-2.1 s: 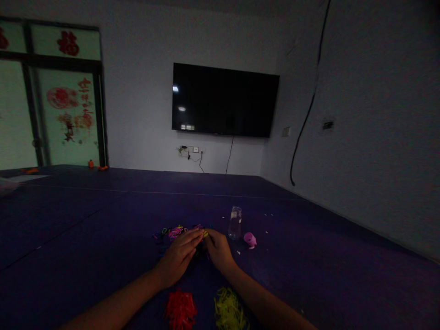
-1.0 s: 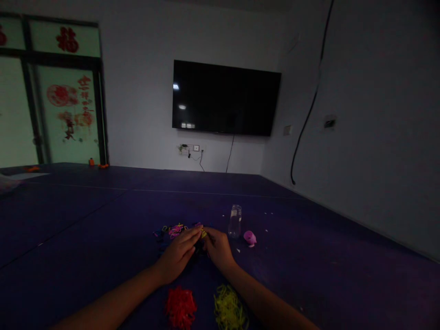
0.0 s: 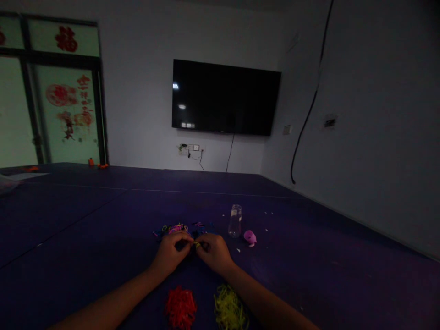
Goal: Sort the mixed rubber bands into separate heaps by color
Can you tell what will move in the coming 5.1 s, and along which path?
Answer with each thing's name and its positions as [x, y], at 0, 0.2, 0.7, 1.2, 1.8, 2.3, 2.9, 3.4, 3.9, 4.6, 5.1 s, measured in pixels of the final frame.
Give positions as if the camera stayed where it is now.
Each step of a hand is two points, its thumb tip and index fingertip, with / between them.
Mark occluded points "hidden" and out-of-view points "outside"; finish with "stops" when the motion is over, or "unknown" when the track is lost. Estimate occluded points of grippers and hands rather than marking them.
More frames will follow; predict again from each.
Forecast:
left hand: [190, 243]/[194, 244] [190, 247]/[195, 243] [191, 248]/[197, 240] [193, 252]/[199, 241] [164, 231]/[170, 230] [164, 233]/[168, 231] [169, 229]/[171, 229] [171, 225]/[170, 224] [170, 225]/[170, 222] [171, 231]/[177, 226] [173, 230]/[178, 227]
right hand: [199, 248]/[192, 247] [199, 247]/[193, 246] [199, 247]/[193, 248] [200, 248]/[194, 247] [201, 238]/[200, 241] [200, 239]/[199, 242] stops

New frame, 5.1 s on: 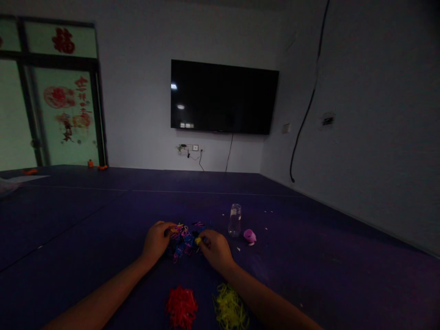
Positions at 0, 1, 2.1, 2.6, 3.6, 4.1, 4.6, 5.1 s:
left hand: [173, 230]/[178, 227] [186, 239]/[192, 232] [189, 245]/[198, 235] [191, 244]/[194, 241] [192, 243]/[198, 244] [192, 244]/[200, 244] [188, 236]/[189, 240] [171, 237]/[176, 234]
right hand: [200, 242]/[196, 242] [199, 242]/[193, 241] [201, 245]/[196, 243] [199, 241]/[195, 243] [198, 246]/[189, 239] [199, 245]/[190, 236] [201, 241]/[192, 239] [201, 238]/[197, 239]

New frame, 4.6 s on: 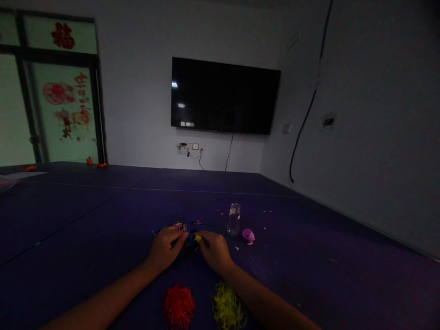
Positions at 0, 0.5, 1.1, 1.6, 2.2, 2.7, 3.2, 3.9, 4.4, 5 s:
left hand: [186, 235]/[188, 239] [170, 235]/[175, 233] [169, 229]/[172, 231] [169, 233]/[173, 233] [175, 235]/[176, 237] [171, 226]/[172, 229] [178, 227]/[179, 231] [173, 233]/[181, 233] [175, 237]/[182, 239] [177, 234]/[181, 237]

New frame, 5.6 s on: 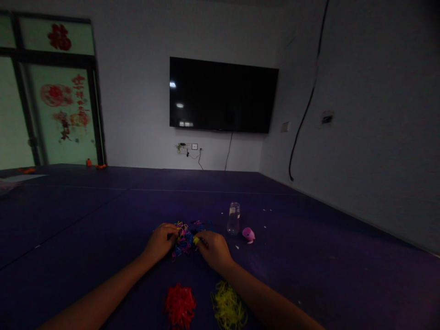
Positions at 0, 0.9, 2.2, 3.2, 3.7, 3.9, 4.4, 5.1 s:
small bunch of yellow rubber bands: [196, 239] [195, 242] [208, 248] [226, 293] hidden hidden hidden hidden
left hand: [177, 235]/[182, 237] [190, 242]/[187, 244] [195, 243]/[192, 242] [192, 243]/[195, 240] [173, 235]/[179, 234] [176, 239]/[182, 238] [177, 241]/[188, 239] [174, 238]/[184, 236]
right hand: [198, 242]/[193, 242] [199, 245]/[190, 239] [210, 251]/[207, 254] [229, 286]/[224, 298] [207, 232]/[201, 229] [204, 241]/[195, 236] [197, 254]/[185, 247] [201, 252]/[190, 249]

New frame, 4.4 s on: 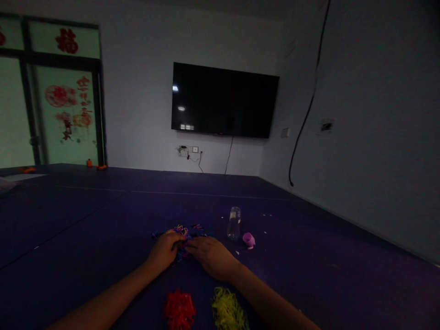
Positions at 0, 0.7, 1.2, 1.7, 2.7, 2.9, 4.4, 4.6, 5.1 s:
few yellow rubber bands: hidden hidden hidden hidden hidden [186, 239] [197, 243] stops
left hand: [177, 244]/[188, 242] [174, 242]/[184, 239] [175, 243]/[185, 238] [173, 240]/[182, 235] [177, 235]/[185, 235] [183, 237]/[189, 236] [173, 238]/[183, 232] [172, 238]/[180, 234] [171, 242]/[183, 240]
right hand: [196, 258]/[185, 251] [200, 256]/[189, 253] [200, 256]/[191, 255] [199, 256]/[192, 257] [199, 254]/[188, 251] [198, 248]/[188, 238] [200, 244]/[199, 247] stops

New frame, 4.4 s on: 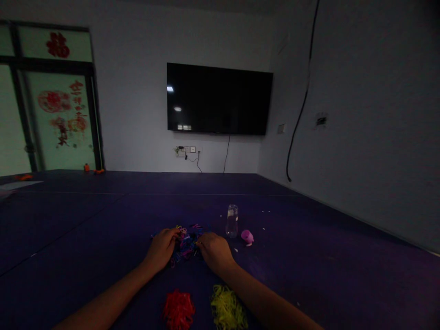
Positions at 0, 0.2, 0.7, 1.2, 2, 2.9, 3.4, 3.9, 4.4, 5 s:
left hand: [173, 239]/[182, 233] [171, 238]/[179, 234] [170, 243]/[182, 240] [168, 243]/[180, 242] [185, 243]/[196, 244] [194, 249]/[197, 255] [194, 250]/[195, 257] [181, 238]/[183, 230] stops

